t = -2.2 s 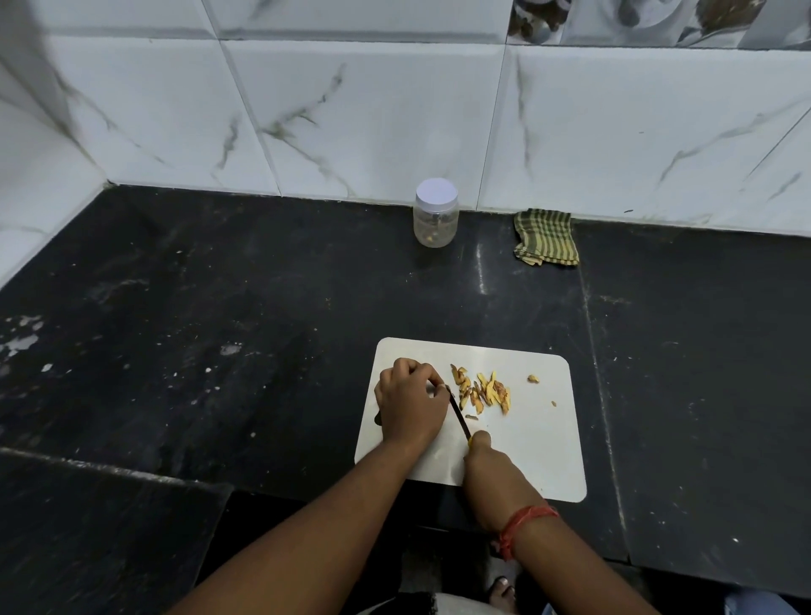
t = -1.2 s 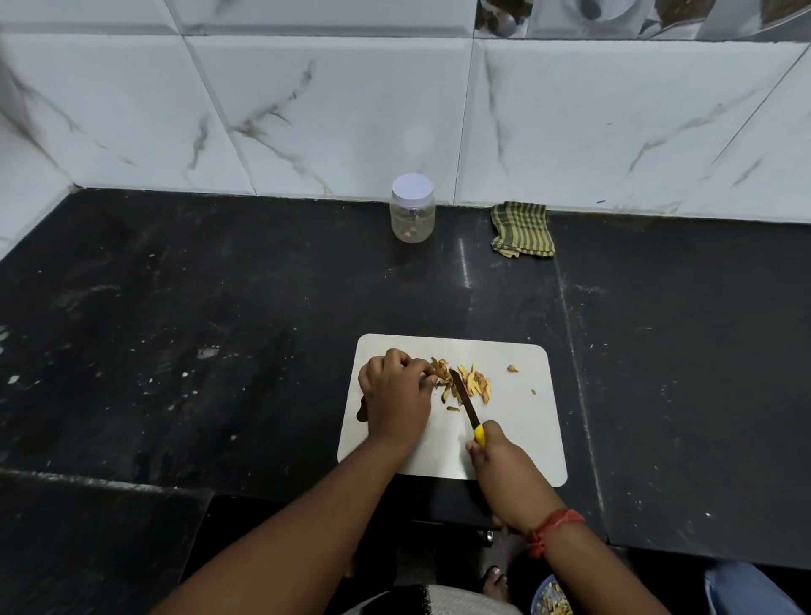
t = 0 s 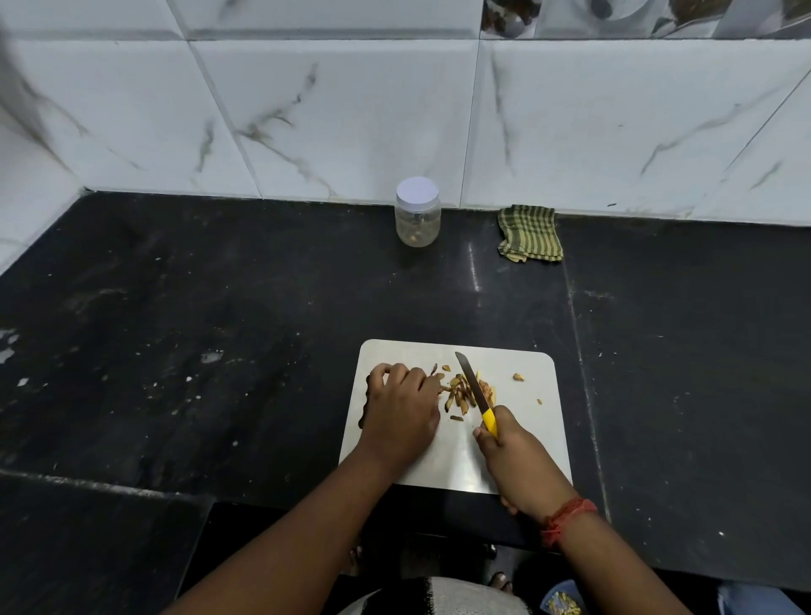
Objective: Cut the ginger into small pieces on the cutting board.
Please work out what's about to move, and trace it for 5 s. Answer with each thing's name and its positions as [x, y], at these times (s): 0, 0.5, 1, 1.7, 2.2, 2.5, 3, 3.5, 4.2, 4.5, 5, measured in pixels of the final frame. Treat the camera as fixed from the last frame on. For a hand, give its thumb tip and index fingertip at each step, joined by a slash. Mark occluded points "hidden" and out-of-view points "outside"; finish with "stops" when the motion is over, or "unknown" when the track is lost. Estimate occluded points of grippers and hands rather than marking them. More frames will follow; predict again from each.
yellow-handled knife: [483, 406] [474, 400] [474, 402] [473, 439] [458, 450] [457, 450] [461, 449] [458, 450] [460, 462] [469, 470] [484, 441]
left hand: [435, 399]/[432, 390] [439, 404]/[434, 392] [408, 405]/[417, 392] [430, 409]/[425, 397] [431, 408]/[428, 402] [426, 403]/[427, 401] [425, 401]/[426, 398] [429, 405]/[427, 399] [431, 411]/[428, 407] [432, 412]/[428, 406] [430, 395]/[428, 389]
right hand: [476, 423]/[480, 423] [468, 419]/[470, 416] [468, 421]/[469, 414] [469, 458]/[478, 469] [463, 473]/[468, 475] [466, 475]/[468, 476] [468, 474]/[470, 476] [471, 485]/[465, 481] [482, 506]/[468, 492] [491, 515]/[481, 500] [491, 470]/[493, 473]

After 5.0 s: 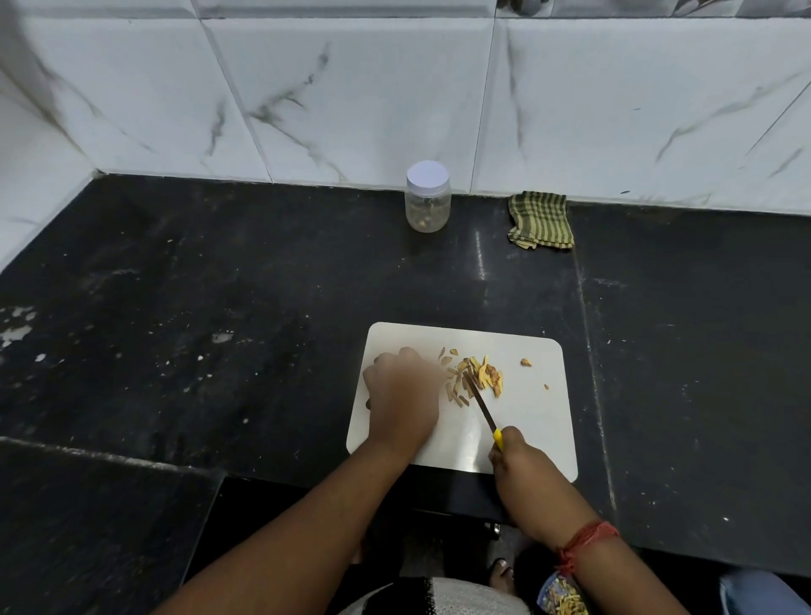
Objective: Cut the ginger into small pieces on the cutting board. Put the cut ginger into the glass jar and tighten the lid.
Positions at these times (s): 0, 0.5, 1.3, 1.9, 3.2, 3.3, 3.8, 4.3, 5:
yellow-handled knife: [490, 422] [478, 419] [461, 425] [460, 431] [487, 418] [487, 410] [495, 394] [600, 394] [613, 401]
left hand: [437, 377]/[435, 371] [432, 389]/[426, 375] [431, 382]/[430, 383] [434, 383]/[428, 379] [440, 382]/[440, 372] [427, 374]/[422, 362] [438, 380]/[438, 372] [438, 364]/[439, 355] [455, 371]/[444, 332]
right hand: [497, 450]/[499, 453] [484, 445]/[488, 449] [479, 461]/[468, 450] [476, 469]/[467, 448] [481, 436]/[483, 449] [484, 431]/[486, 443] [490, 409]/[491, 421] [596, 411]/[605, 423] [606, 442]/[628, 429]

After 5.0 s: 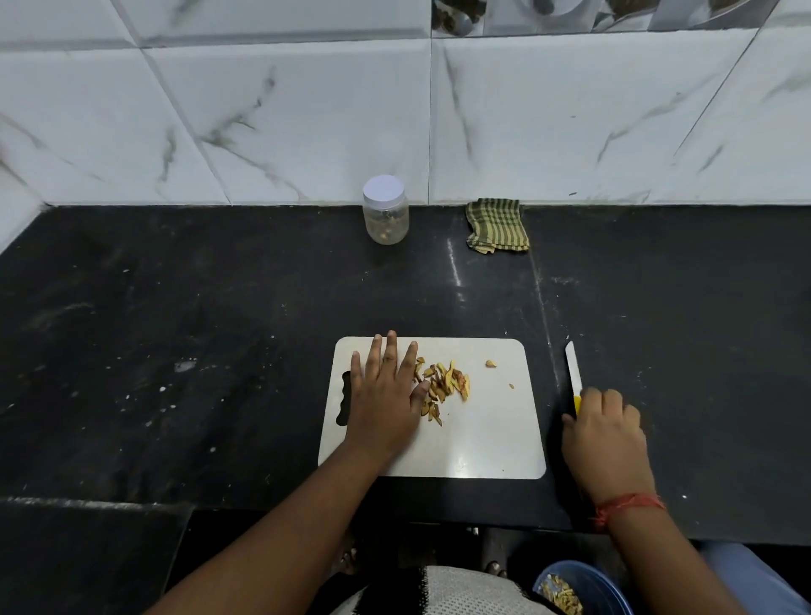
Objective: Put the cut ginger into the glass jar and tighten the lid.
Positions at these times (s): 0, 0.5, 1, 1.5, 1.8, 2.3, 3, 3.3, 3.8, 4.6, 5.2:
yellow-handled knife: [577, 393] [571, 372] stops
clear glass jar: [387, 222] [387, 222] [387, 222] [387, 218] [390, 247] [414, 320] [374, 339] [377, 329] [381, 338] [355, 335] [355, 339]
white jar lid: [383, 190] [383, 190] [383, 190] [384, 184] [393, 216] [419, 283] [379, 279] [384, 280] [384, 277] [412, 285] [411, 289]
left hand: [422, 379]/[410, 341] [412, 358]/[394, 322] [378, 258]/[361, 229] [403, 224]/[376, 195] [405, 245]/[370, 217] [431, 329]/[398, 278] [388, 313]/[407, 301] [400, 320]/[397, 288] [392, 323]/[396, 290] [376, 361]/[351, 306] [377, 367]/[332, 306]
right hand: [571, 434]/[590, 419] [455, 355]/[474, 312] [395, 239]/[422, 210] [382, 189]/[398, 183] [391, 218]/[407, 214] [406, 279]/[419, 274] [375, 285]/[365, 271] [381, 279]/[368, 261] [384, 296]/[367, 265] [398, 296]/[421, 278] [436, 333]/[449, 308]

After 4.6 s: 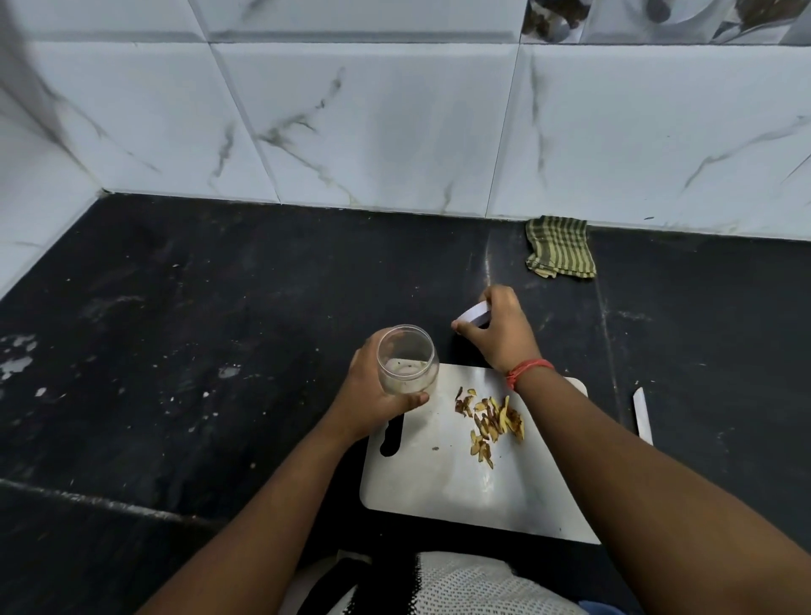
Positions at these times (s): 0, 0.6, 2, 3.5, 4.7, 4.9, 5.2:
ginger pieces: [490, 422] [490, 422] hidden [407, 370] stops
left hand: [430, 396]/[406, 332] [433, 404]/[385, 329] [431, 402]/[381, 336] [432, 395]/[397, 337] stops
right hand: [455, 323]/[481, 306] [496, 371]/[511, 343] [442, 420]/[457, 425] [424, 336]/[418, 333] [449, 340]/[446, 339] [427, 342]/[418, 341] [462, 299]/[457, 289]

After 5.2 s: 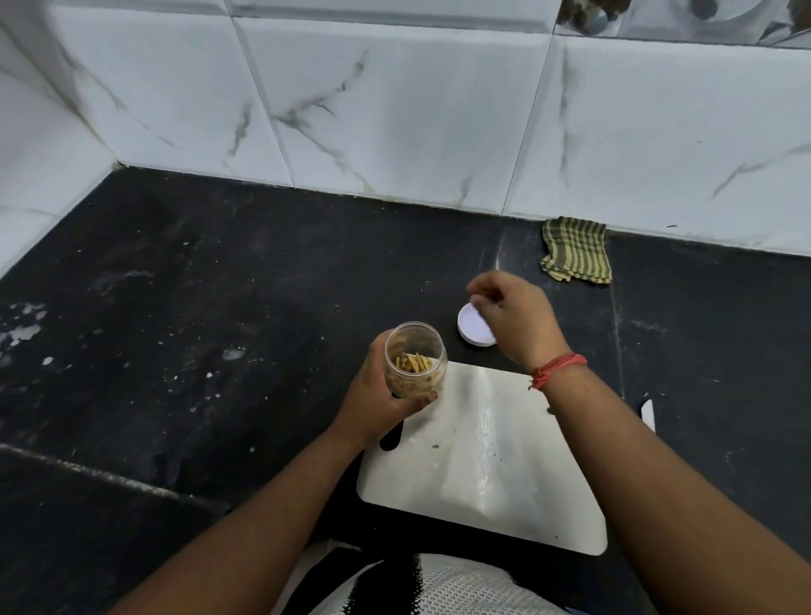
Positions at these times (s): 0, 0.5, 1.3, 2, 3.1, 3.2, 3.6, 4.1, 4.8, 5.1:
clear glass jar: [414, 361] [415, 361] [402, 382] hidden hidden [404, 383] hidden hidden hidden [421, 354]
white jar lid: [476, 325] [469, 321] [408, 342] [399, 347] [401, 346] [408, 350] [401, 345] [406, 343] [406, 344] [430, 322]
ginger pieces: [414, 368] [413, 367] [399, 388] hidden hidden hidden hidden hidden hidden hidden
left hand: [438, 395]/[404, 329] [437, 395]/[403, 331] [431, 390]/[402, 325] [431, 376]/[407, 332] [428, 377]/[409, 328] [433, 390]/[407, 333] [432, 374]/[410, 325] [436, 389]/[403, 330] [437, 387]/[399, 329] [446, 364]/[408, 307]
right hand: [474, 297]/[469, 287] [466, 337]/[475, 298] [405, 381]/[409, 335] [386, 363]/[387, 327] [388, 380]/[376, 331] [407, 376]/[382, 334] [380, 364]/[407, 311] [393, 374]/[415, 308] [378, 356]/[418, 314] [423, 347]/[447, 314]

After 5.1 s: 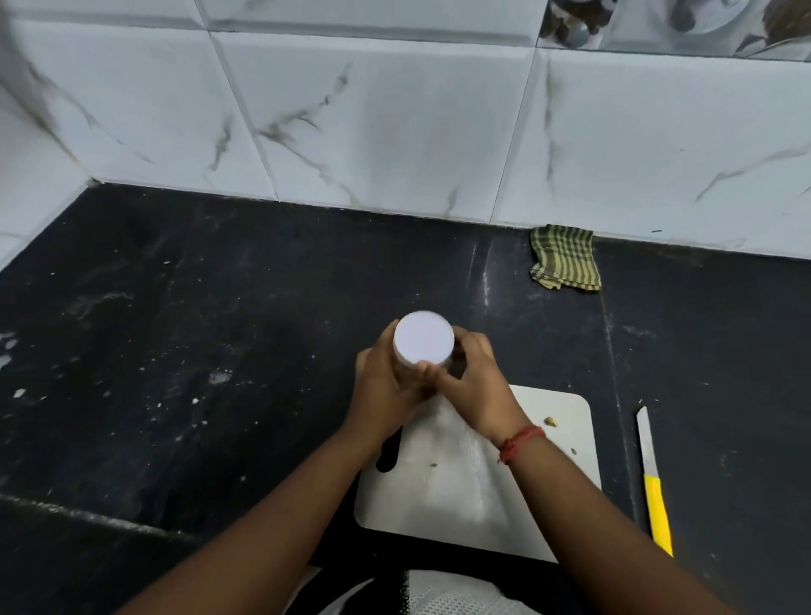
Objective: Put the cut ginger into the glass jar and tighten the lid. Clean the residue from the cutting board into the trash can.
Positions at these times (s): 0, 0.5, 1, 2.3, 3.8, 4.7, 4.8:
yellow-handled knife: [653, 479] [653, 479] [653, 479] [675, 567] outside outside outside
clear glass jar: [416, 370] [428, 293] [432, 292] [432, 292] [432, 292] hidden hidden
white jar lid: [423, 339] [435, 264] [436, 258] [436, 258] [436, 258] hidden hidden
steel cutting board: [476, 470] [476, 470] [476, 470] [474, 499] outside outside outside
left hand: [442, 381]/[400, 323] [449, 303]/[412, 259] [415, 412]/[391, 360] [375, 419]/[383, 412] outside outside outside
right hand: [418, 365]/[440, 329] [428, 283]/[457, 261] [493, 441]/[516, 397] [645, 524]/[676, 529] outside outside outside

